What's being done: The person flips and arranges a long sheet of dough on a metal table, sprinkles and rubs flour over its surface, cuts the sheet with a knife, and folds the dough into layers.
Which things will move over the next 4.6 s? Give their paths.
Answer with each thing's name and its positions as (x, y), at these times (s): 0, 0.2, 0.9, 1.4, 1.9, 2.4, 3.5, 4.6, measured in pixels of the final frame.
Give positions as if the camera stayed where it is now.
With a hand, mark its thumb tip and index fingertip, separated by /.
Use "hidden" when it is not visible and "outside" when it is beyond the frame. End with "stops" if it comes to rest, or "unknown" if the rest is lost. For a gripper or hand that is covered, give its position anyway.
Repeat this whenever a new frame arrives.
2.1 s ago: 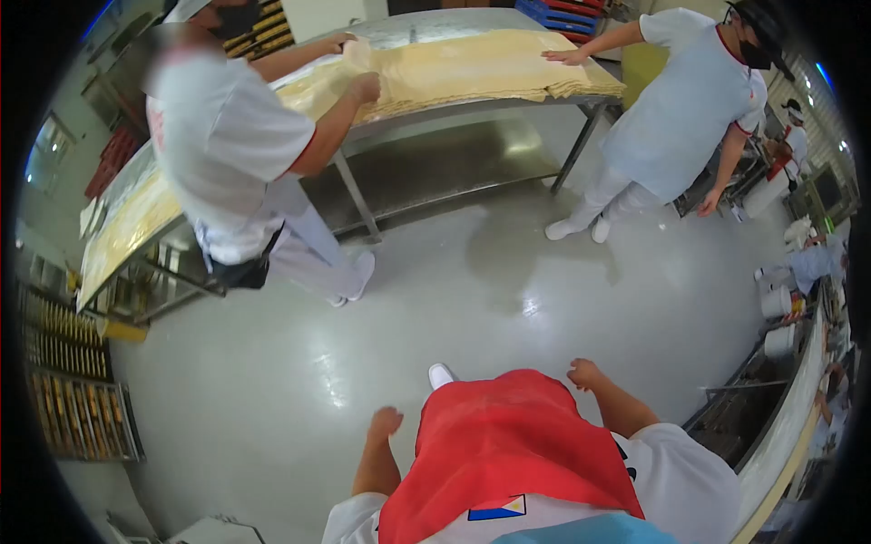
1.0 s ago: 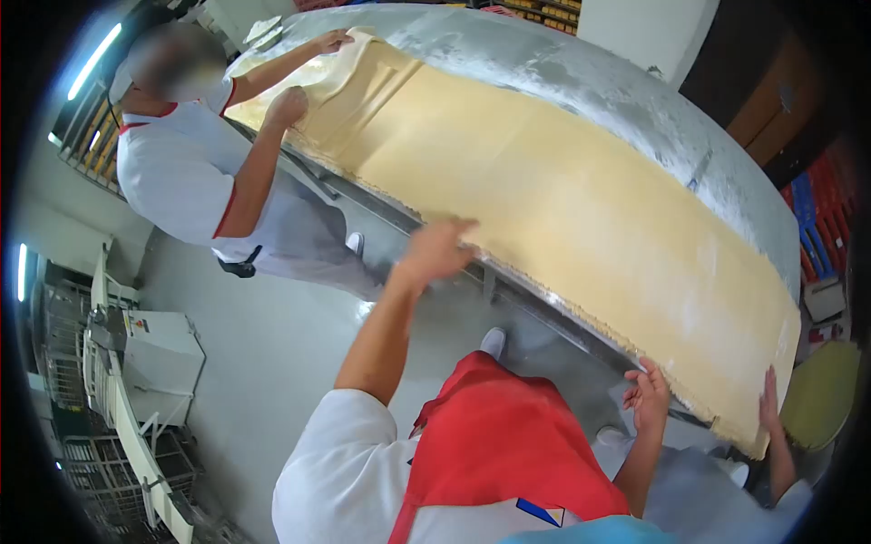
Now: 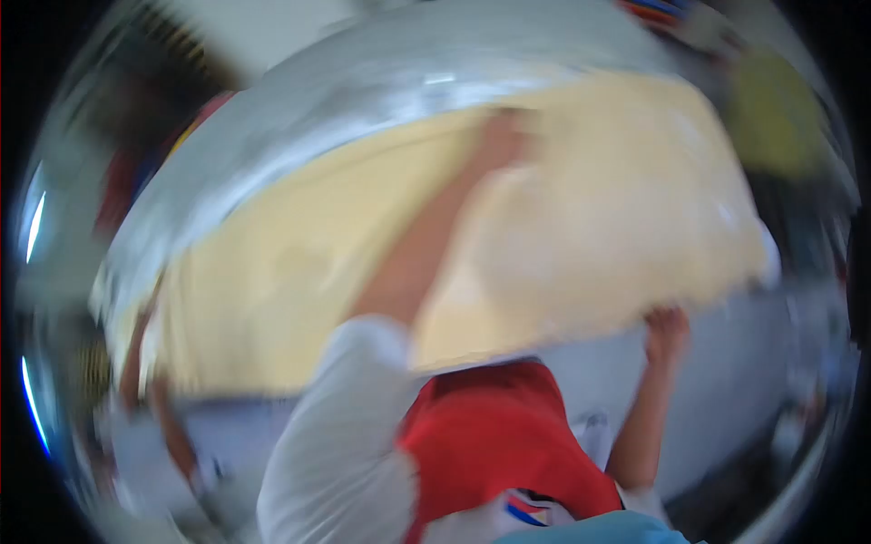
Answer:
long yellow dough sheet: (354, 238) (354, 238) (354, 238) (354, 238) (453, 231) (607, 212) (621, 237) (360, 275)
left hand: (532, 141)/(526, 121) (565, 155)/(556, 118) (145, 410)/(138, 416) (138, 415)/(131, 416) (375, 243)/(385, 235) (578, 97)/(564, 74) (360, 19)/(375, 11) (350, 69)/(357, 76)
right hand: (678, 309)/(671, 306) (683, 308)/(674, 297) (669, 287)/(668, 277) (666, 291)/(670, 286) (674, 283)/(674, 283) (696, 273)/(684, 262) (630, 397)/(614, 360) (489, 337)/(486, 308)

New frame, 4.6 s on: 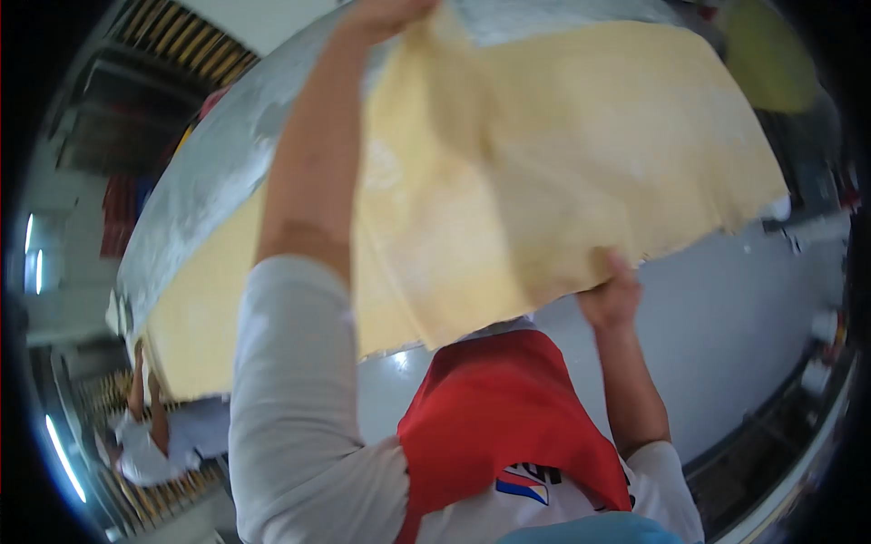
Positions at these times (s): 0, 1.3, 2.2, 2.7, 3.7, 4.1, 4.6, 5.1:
long yellow dough sheet: (463, 204) (339, 293) (309, 292) (261, 303) (213, 339) (209, 336) (169, 372) (221, 336)
left hand: outside/(423, 12) (304, 187)/(299, 182) (289, 173)/(284, 167) (216, 209)/(233, 187) (120, 317)/(123, 308) (119, 339)/(123, 330) (121, 293)/(123, 290) (162, 294)/(161, 286)
right hand: (612, 251)/(599, 226) (417, 379)/(411, 374) (356, 354)/(354, 345) (271, 372)/(279, 354) (158, 416)/(169, 416) (163, 417)/(170, 414) (194, 403)/(196, 393) (246, 420)/(251, 417)

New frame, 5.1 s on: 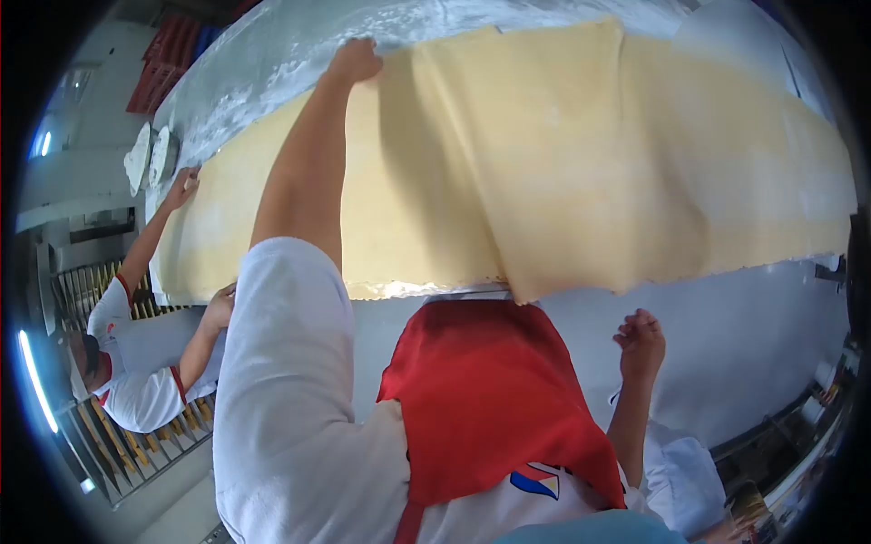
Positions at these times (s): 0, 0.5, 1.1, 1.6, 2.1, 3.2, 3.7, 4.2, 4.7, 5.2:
long yellow dough sheet: (504, 170) (413, 179) (460, 195) (404, 194) (270, 242) (258, 239) (389, 235) (400, 215) (434, 216) (395, 218)
left hand: (379, 58)/(372, 47) (387, 65)/(380, 58) (388, 78)/(399, 75) (310, 126)/(321, 119) (172, 201)/(180, 190) (186, 193)/(185, 182) (308, 125)/(305, 109) (339, 118)/(334, 109) (327, 87)/(321, 87) (292, 93)/(284, 93)
right hand: (643, 315)/(639, 311) (467, 297)/(473, 281) (455, 301)/(452, 297) (363, 280)/(360, 278) (221, 303)/(230, 318) (246, 318)/(246, 314) (379, 329)/(384, 326) (378, 326)/(388, 316) (348, 294)/(359, 288) (336, 324)/(340, 315)

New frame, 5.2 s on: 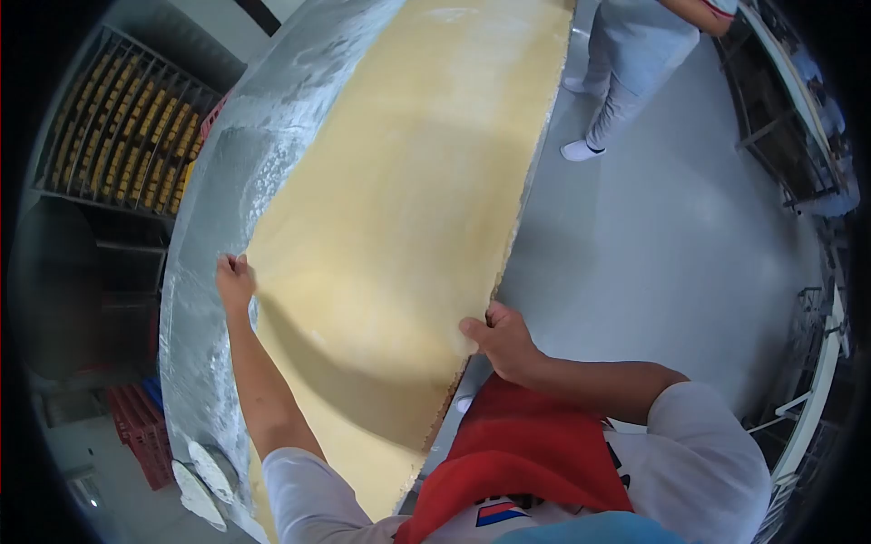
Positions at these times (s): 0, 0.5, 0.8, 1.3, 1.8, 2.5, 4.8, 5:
long yellow dough sheet: (401, 211) (329, 380) (314, 429) (302, 452) (299, 469) (299, 491) hidden (285, 469)
left hand: (243, 255)/(238, 264) (259, 371)/(250, 374) (254, 447)/(249, 446) (252, 484)/(249, 483) (248, 481)/(244, 484) (248, 502)/(243, 498) unknown
right hand: (467, 320)/(460, 315) (463, 318)/(463, 318) (434, 338)/(435, 339) (415, 362)/(412, 351) (370, 466)/(373, 461) (356, 522)/(356, 513) unknown

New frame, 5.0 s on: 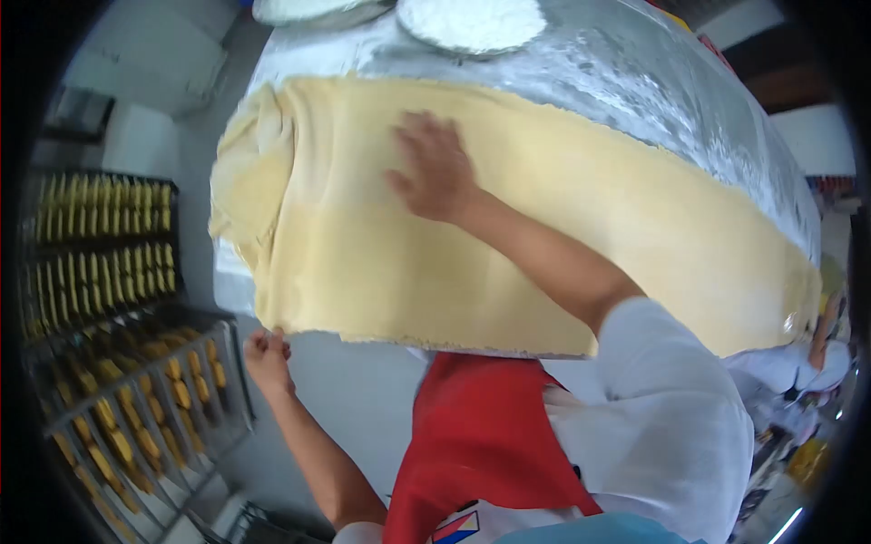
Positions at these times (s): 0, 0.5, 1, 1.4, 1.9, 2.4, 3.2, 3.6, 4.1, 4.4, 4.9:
long yellow dough sheet: (599, 211) (697, 223) stops
left hand: (272, 326)/(267, 329) (501, 132)/(497, 100) (482, 154)/(469, 110) (566, 312)/(582, 272) (621, 364)/(629, 337) (647, 431)/(653, 424) (665, 452)/(670, 445) (657, 436)/(659, 425) (701, 439)/(706, 432) (715, 437)/(722, 429) (720, 419)/(725, 407)
right hand: (391, 169)/(401, 124) (514, 165)/(527, 130) (601, 384)/(615, 373) (472, 480)/(470, 479) (459, 502)/(456, 501) (524, 519)/(521, 519) (537, 515)/(535, 512) (600, 532)/(598, 534) (623, 519)/(618, 519) (641, 505)/(637, 506) (718, 474)/(718, 472)

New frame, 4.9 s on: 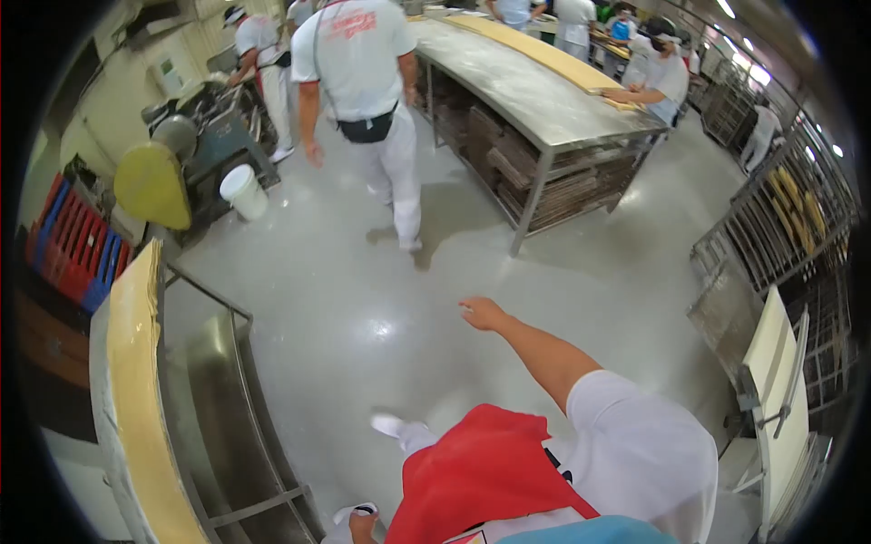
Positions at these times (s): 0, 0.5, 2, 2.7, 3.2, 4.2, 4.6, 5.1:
left hand: (377, 510)/(355, 505) (281, 415)/(284, 417) (226, 363)/(228, 372) (274, 378)/(274, 378) (293, 332)/(289, 333) (289, 314)/(288, 317) (296, 334)/(301, 330) (282, 341)/(292, 337)
right hand: (463, 314)/(461, 304) (444, 311)/(446, 310) (344, 206)/(343, 203) (474, 258)/(474, 250) (493, 233)/(495, 228) (500, 249)/(503, 250) (492, 276)/(495, 281) (497, 310)/(496, 314)

